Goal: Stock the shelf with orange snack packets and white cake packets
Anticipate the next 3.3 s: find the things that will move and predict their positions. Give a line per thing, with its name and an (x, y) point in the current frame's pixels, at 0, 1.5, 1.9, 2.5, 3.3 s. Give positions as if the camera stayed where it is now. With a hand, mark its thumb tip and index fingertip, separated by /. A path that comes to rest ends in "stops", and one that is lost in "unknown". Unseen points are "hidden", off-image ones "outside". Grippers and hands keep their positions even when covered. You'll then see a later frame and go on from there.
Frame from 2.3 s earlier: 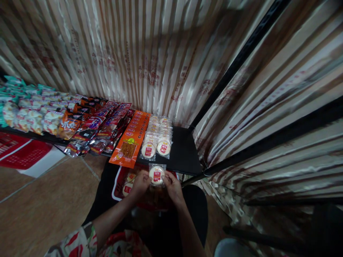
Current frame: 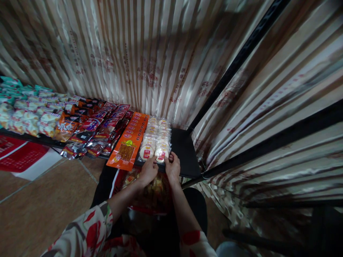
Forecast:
left hand: (155, 165)/(157, 157) (135, 193)/(137, 191) (137, 196)/(139, 195) (139, 197)/(140, 193) (136, 191)/(137, 185)

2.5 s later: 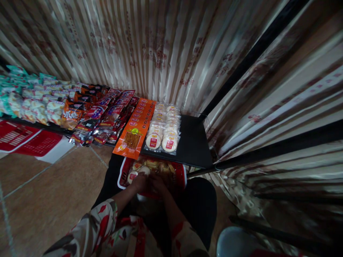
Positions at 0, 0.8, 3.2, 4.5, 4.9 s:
left hand: (146, 183)/(147, 179) (144, 178)/(144, 172) (148, 175)/(150, 172) (150, 168)/(151, 165) (151, 168)/(151, 166)
right hand: (146, 178)/(146, 179) (147, 176)/(146, 171) (155, 175)/(154, 173) (157, 171)/(157, 170) (158, 172)/(158, 175)

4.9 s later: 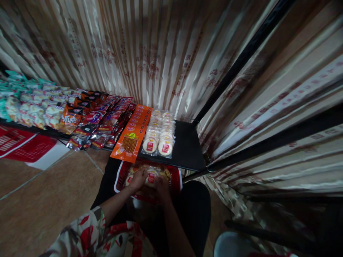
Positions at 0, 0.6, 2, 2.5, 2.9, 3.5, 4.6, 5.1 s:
white round cake packet with red label: (152, 176) (152, 175) (152, 148) (154, 145) (154, 143) stops
left hand: (147, 172)/(148, 170) (148, 179)/(149, 171) (150, 154)/(151, 144) (150, 150)/(152, 141) (151, 147)/(153, 139) (152, 149)/(152, 139) (133, 181)/(132, 180) (133, 178)/(134, 172)
right hand: (155, 175)/(154, 178) (155, 180)/(156, 173) (162, 151)/(165, 142) (163, 148)/(165, 139) (163, 146)/(165, 137) (164, 146)/(166, 137) (139, 178)/(137, 176) (142, 179)/(139, 177)

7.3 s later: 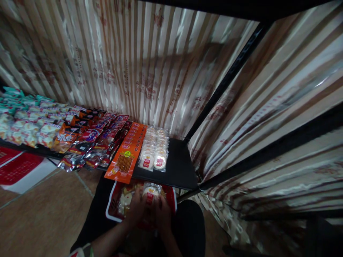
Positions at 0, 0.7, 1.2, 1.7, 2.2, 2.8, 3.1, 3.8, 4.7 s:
white round cake packet with red label: (151, 194) (159, 180) (161, 172) (159, 168) (159, 167) (159, 165) (159, 165) hidden (159, 165)
left hand: (144, 193)/(145, 191) (151, 182)/(153, 175) (154, 176)/(155, 167) (152, 174)/(153, 165) (146, 171)/(147, 161) (145, 172)/(149, 166) (146, 173)/(150, 166) (145, 178)/(150, 171) (128, 199)/(127, 200)

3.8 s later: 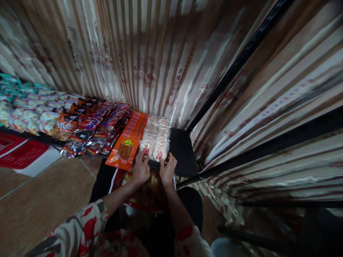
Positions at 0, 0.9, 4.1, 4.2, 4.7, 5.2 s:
left hand: (146, 166)/(151, 160) (129, 185)/(129, 186) (137, 186)/(140, 180) (138, 186)/(141, 180) (137, 185)/(140, 183) (137, 181)/(140, 180)

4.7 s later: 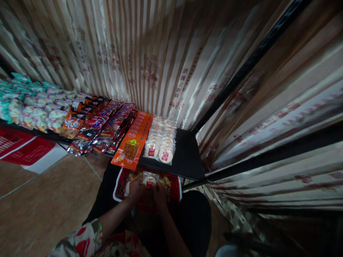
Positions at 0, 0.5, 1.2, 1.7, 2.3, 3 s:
white round cake packet with red label: (150, 182) (151, 181) (152, 178) (155, 172) (166, 161) (166, 160)
left hand: (142, 186)/(144, 184) (142, 182)/(145, 181) (144, 179)/(146, 176) (148, 172)/(149, 167) (158, 164)/(160, 156) (157, 169)/(163, 160)
right hand: (154, 184)/(152, 183) (156, 183)/(156, 181) (157, 182)/(157, 177) (162, 175)/(162, 171) (169, 165)/(172, 159) (169, 163)/(172, 158)

